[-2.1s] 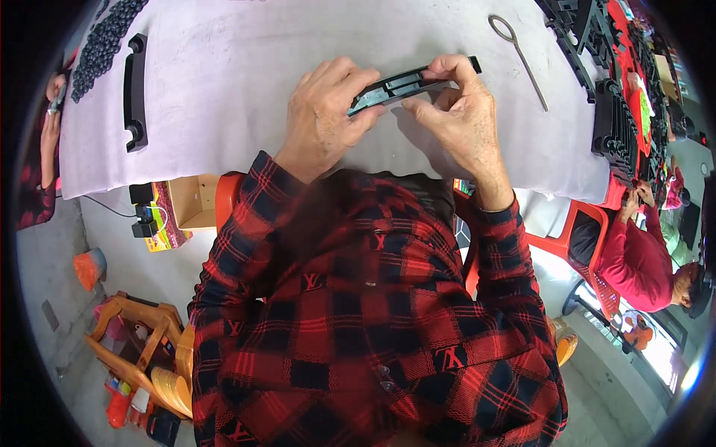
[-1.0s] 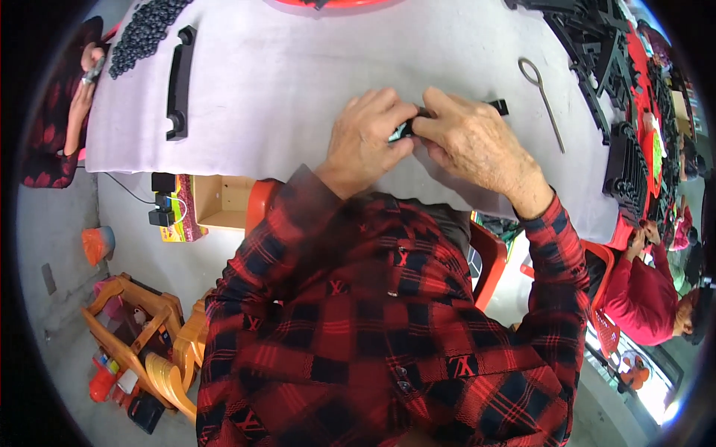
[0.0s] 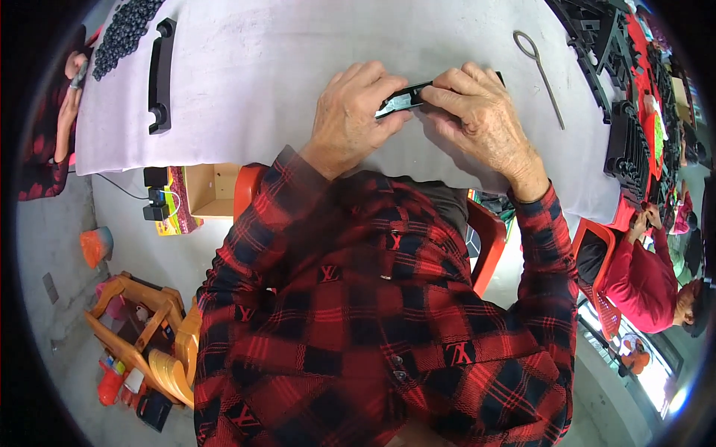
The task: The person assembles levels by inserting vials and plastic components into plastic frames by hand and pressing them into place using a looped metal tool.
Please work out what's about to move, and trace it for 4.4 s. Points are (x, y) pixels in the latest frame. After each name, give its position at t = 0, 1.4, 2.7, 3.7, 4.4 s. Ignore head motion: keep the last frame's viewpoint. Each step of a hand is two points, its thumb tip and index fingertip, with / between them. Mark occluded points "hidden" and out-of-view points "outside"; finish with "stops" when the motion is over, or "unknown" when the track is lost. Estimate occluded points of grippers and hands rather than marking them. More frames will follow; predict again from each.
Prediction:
black plastic level frame: (416, 95) (420, 93) (417, 93) (429, 91) (279, 58)
left hand: (403, 116)/(403, 89) (396, 115)/(411, 97) (394, 113)/(408, 97) (393, 111)/(408, 93) (273, 102)/(263, 94)
right hand: (435, 118)/(428, 99) (436, 111)/(427, 100) (439, 110)/(440, 105) (446, 106)/(441, 92) (499, 94)/(500, 96)

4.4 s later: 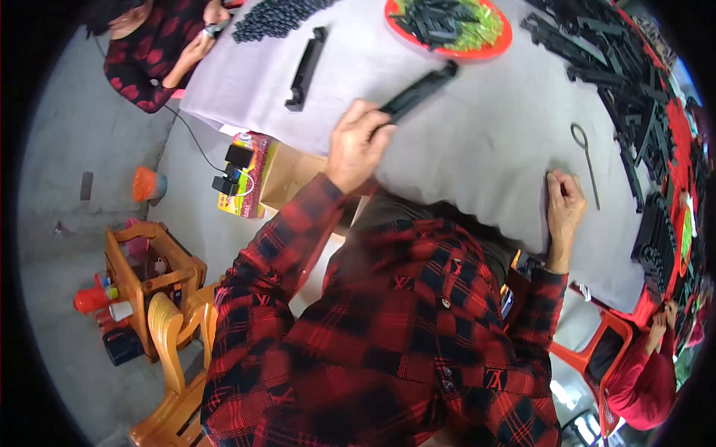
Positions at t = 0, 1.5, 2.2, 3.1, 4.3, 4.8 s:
black plastic level frame: (409, 98) (310, 62) stops
black plastic level frame: (631, 179) (631, 179) (631, 179) (631, 179) (624, 172) (489, 163)
left hand: (393, 128)/(387, 120) (312, 87)/(299, 72) (380, 123)/(376, 111) (370, 120)/(365, 109) (369, 122)/(366, 109) (455, 153)/(459, 92)
right hand: (553, 175)/(553, 177) (549, 174)/(550, 174) (545, 173)/(546, 173) (539, 172)/(541, 171) (628, 185)/(625, 187) (503, 166)/(502, 172)

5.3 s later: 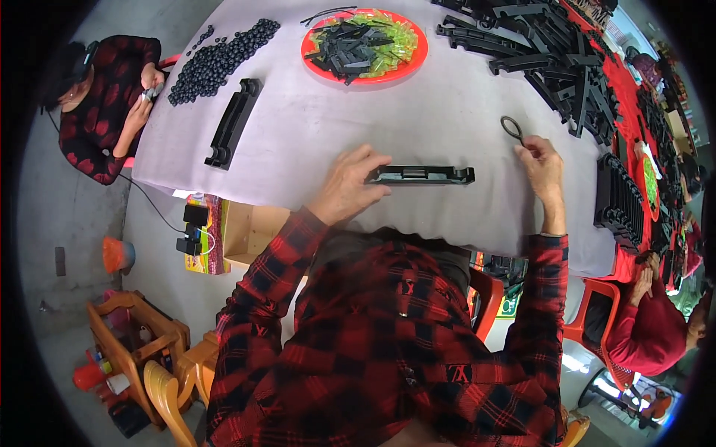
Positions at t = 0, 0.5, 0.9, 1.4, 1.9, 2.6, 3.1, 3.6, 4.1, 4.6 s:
black plastic level frame: (414, 175) (420, 147) (422, 148) (423, 155) (431, 162) (430, 162) (433, 176) (436, 188) (433, 191) (442, 191)
looped metal tool: (524, 145) (533, 155) (563, 185) (553, 184) stops
green level vial: hidden hidden hidden hidden hidden (394, 64) (455, 118) (448, 188) stops
left hand: (385, 186)/(385, 163) (393, 162)/(391, 140) (396, 157)/(395, 135) (400, 162)/(400, 142) (406, 173)/(410, 150) (408, 176)/(415, 154) (407, 185)/(411, 165) (413, 202)/(415, 180) stops
right hand: (515, 148)/(519, 143) (535, 161)/(539, 157) (564, 191)/(568, 189) (464, 153)/(469, 133) (401, 65)/(401, 58) (386, 70)/(390, 62) (459, 124)/(459, 119) (456, 188)/(461, 183) (449, 187)/(454, 187) (484, 185)/(484, 182)

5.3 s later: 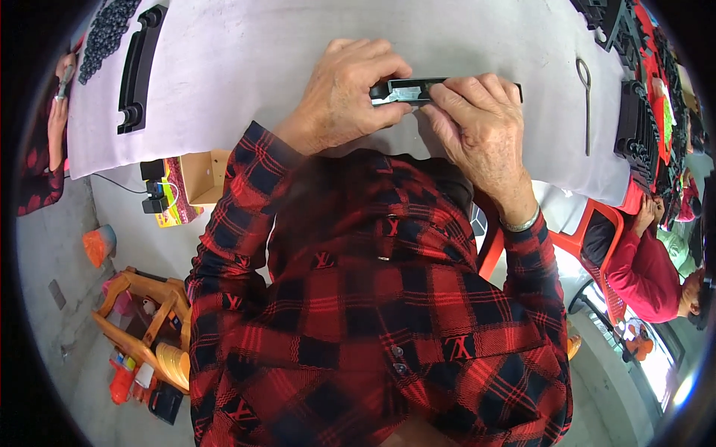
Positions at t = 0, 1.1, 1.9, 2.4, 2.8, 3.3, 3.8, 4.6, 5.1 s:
looped metal tool: (587, 102) (587, 102) (587, 102) (586, 97) (581, 104) (574, 115) (546, 113) (498, 101) (495, 99)
left hand: (402, 104)/(401, 80) (399, 103)/(397, 78) (394, 101)/(395, 79) (405, 107)/(413, 66) (404, 98)/(411, 71) (423, 103)/(431, 64) (428, 85)/(428, 74) (438, 86)/(450, 69) (423, 88)/(432, 72)
right hand: (430, 113)/(434, 95) (452, 108)/(453, 84) (456, 110)/(458, 91) (580, 85)/(591, 81) (580, 87)/(588, 83) (583, 100)/(576, 72) (540, 81)/(517, 59) (466, 102)/(471, 67) (460, 97)/(473, 64)

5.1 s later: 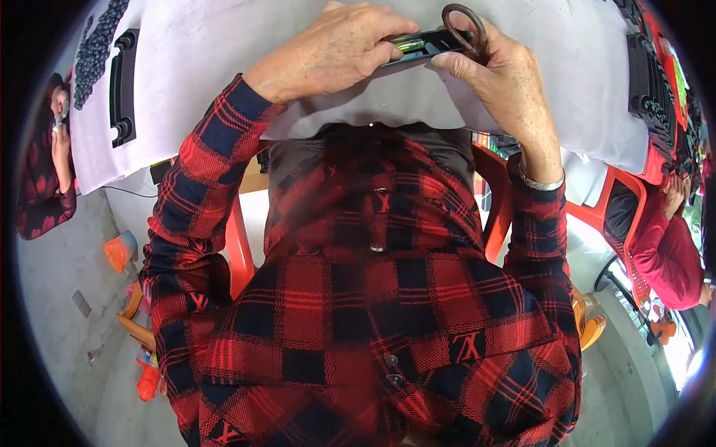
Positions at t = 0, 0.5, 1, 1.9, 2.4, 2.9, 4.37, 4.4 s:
black plastic level frame: (408, 50) (409, 50) (397, 48) (397, 48) (397, 48) (407, 46) (424, 45) (426, 45)
looped metal tool: (477, 54) (474, 55) (525, 45) (482, 32) (485, 75) (469, 17) stops
left hand: (394, 53)/(405, 36) (396, 49)/(411, 34) (392, 20)/outside outside unknown
right hand: (438, 57)/(451, 21) (444, 53)/(451, 24) (508, 43)/(494, 22) (438, 55)/outside outside outside outside/(519, 3) outside/(517, 2)

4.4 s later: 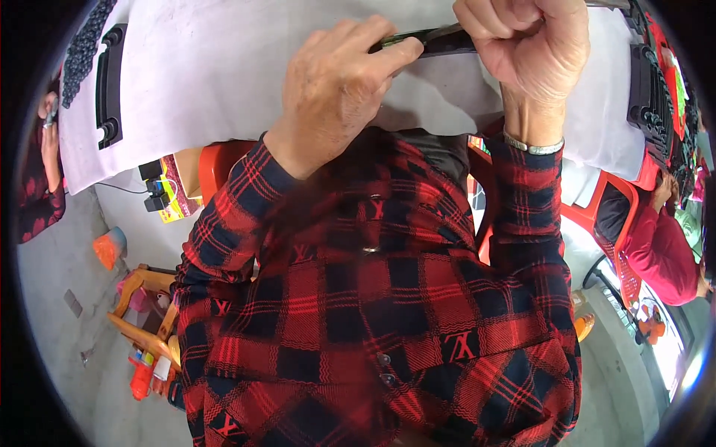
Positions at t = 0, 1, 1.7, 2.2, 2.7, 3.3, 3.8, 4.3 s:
black plastic level frame: (424, 45) (408, 48) (399, 47) stops
looped metal tool: (475, 23) (469, 21) (469, 12) outside (573, 32) (576, 38) (573, 35) (596, 37)
green level vial: (405, 37) (398, 46) stops
left hand: (386, 62)/(409, 46) (382, 71)/(391, 40) (381, 64)/(380, 32) (344, 75)/(331, 25) outside outside outside outside
right hand: outside/(530, 9) outside/(548, 18) outside/(519, 12) outside (556, 20)/(566, 12) (552, 20)/(565, 13) (549, 17)/(565, 6) outside

